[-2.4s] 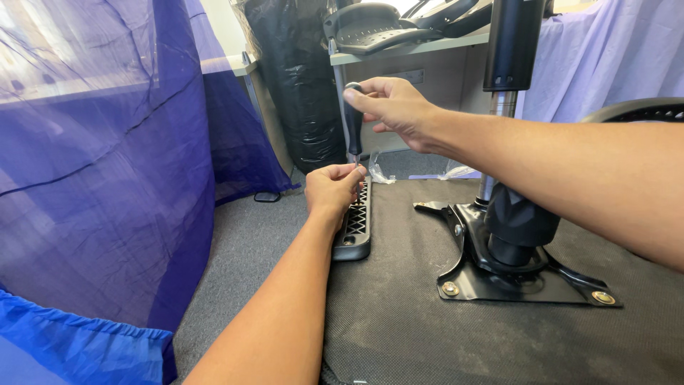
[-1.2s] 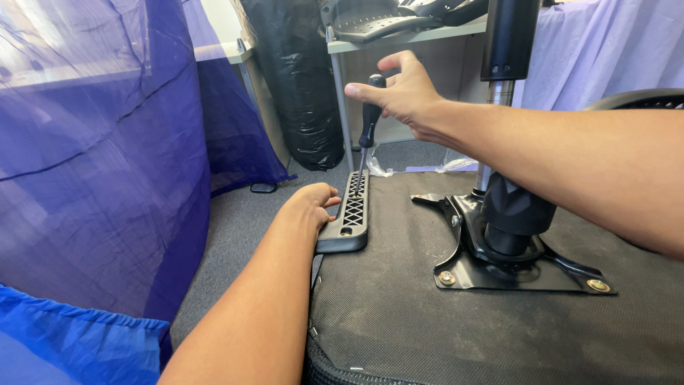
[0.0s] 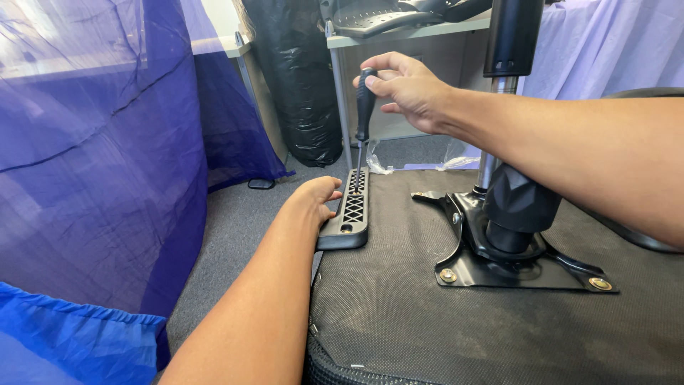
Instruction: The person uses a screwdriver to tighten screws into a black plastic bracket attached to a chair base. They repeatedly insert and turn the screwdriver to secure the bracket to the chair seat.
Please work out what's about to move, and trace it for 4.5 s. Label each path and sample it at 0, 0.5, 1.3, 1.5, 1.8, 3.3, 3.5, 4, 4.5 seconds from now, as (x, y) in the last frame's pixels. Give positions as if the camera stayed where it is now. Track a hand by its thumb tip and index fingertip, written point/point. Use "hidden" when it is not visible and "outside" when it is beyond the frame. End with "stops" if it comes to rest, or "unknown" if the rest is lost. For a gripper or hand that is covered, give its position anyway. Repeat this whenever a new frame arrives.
left hand: (338, 182)/(332, 185) (340, 183)/(335, 186) (338, 179)/(334, 183) (338, 179)/(335, 182) (337, 182)/(333, 183) (341, 179)/(342, 178) (345, 158)/(349, 150) (362, 154)/(366, 152) (363, 152)/(357, 153)
right hand: (368, 80)/(364, 67) (357, 81)/(360, 71) (348, 87)/(359, 75) (365, 81)/(355, 68) (361, 78)/(369, 75) (354, 77)/(357, 75) (364, 81)/(364, 65) (351, 86)/(362, 72) (347, 82)/(351, 74)

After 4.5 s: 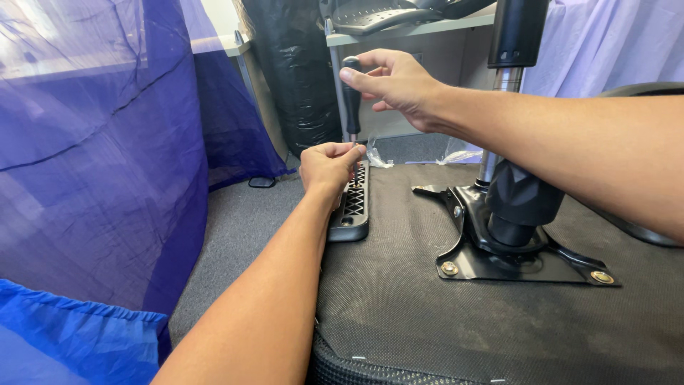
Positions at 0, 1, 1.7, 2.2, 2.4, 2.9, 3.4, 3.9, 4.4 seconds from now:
left hand: (363, 148)/(357, 149) (362, 143)/(363, 146) (365, 147)/(356, 152) (359, 125)/(356, 121) (369, 129)/(352, 129) (360, 127)/(350, 124) (365, 127)/(365, 119) (369, 128)/(355, 122) (345, 122)/(361, 116)
right hand: (347, 78)/(350, 70) (350, 81)/(365, 71) (350, 75)/(361, 71) (358, 68)/(346, 68) (346, 73)/(359, 65) (356, 64)/(345, 66) (342, 76)/(341, 72) (350, 70)/(354, 72) (348, 73)/(345, 74)

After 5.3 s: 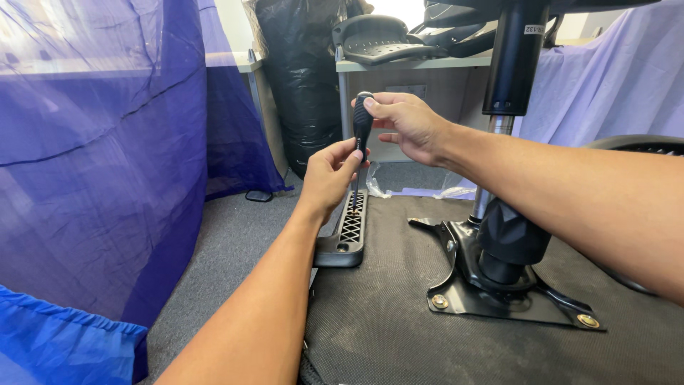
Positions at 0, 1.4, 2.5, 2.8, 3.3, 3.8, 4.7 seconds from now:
left hand: (362, 154)/(365, 143) (362, 148)/(372, 143) (368, 146)/(363, 139) (378, 151)/(354, 144) (359, 142)/(364, 138) (372, 148)/(359, 142) (366, 149)/(367, 142)

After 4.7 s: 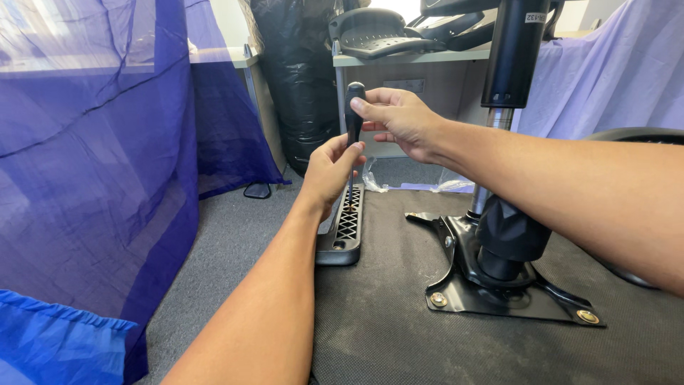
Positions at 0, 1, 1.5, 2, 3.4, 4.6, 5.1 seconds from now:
black-handled screwdriver: (354, 141) (354, 141) (345, 149) (355, 138) (350, 137) (358, 137) (377, 138)
left hand: (362, 146)/(363, 139) (361, 147)/(361, 139) (373, 148)/(347, 147) (364, 146)/(360, 140) (368, 137)/(368, 129) (354, 138)/(363, 134) (353, 196)/(359, 190)
right hand: (355, 104)/(350, 107) (357, 106)/(350, 103) (342, 117)/(345, 107) (361, 99)/(351, 115) (348, 106)/(346, 109) (359, 98)/(353, 102) (365, 102)/(370, 97)

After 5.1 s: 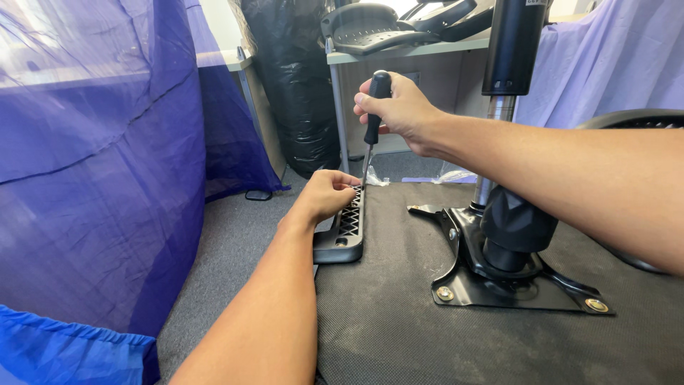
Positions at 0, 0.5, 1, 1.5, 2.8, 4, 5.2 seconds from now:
black-handled screwdriver: (372, 133) (372, 140) (407, 152) (374, 109) outside outside hidden
brass screw: (352, 199) (352, 199) (358, 171) (365, 137) (681, 250) hidden hidden
left hand: (352, 193)/(358, 186) (351, 199)/(356, 195) (351, 141)/(358, 143) (368, 142)/(375, 172) (383, 194)/(379, 195) (377, 210)/(356, 191) (360, 208)/(332, 208)
right hand: (358, 98)/(362, 92) (352, 113)/(356, 107) (355, 148)/(360, 145) (368, 125)/(367, 121) outside (608, 200)/(623, 228) (607, 205)/(594, 220)

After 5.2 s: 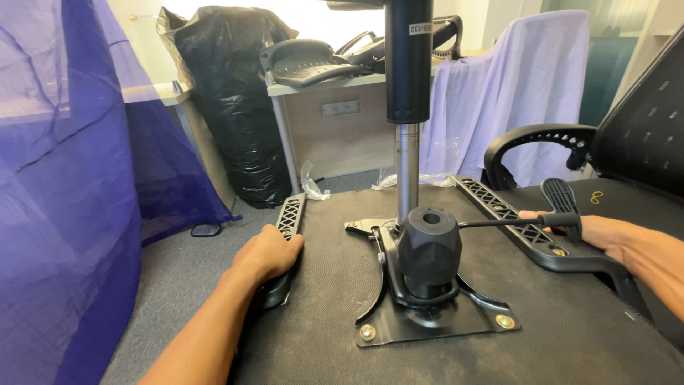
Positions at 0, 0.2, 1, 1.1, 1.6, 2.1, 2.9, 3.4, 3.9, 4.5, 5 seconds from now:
black-handled screwdriver: hidden hidden (667, 240) (680, 215) (609, 163) (604, 165) (576, 164) (584, 171) (583, 172) (567, 162) (571, 177)
right hand: (531, 215)/(523, 229) (538, 211)/(524, 221) (586, 180)/(611, 203) (598, 159)/(620, 178) (588, 78)/(604, 104) (591, 84)/(606, 104) (599, 80)/(587, 100) (623, 59)/(591, 104) (579, 87)/(584, 108) (599, 70)/(549, 102) (608, 53)/(580, 136)

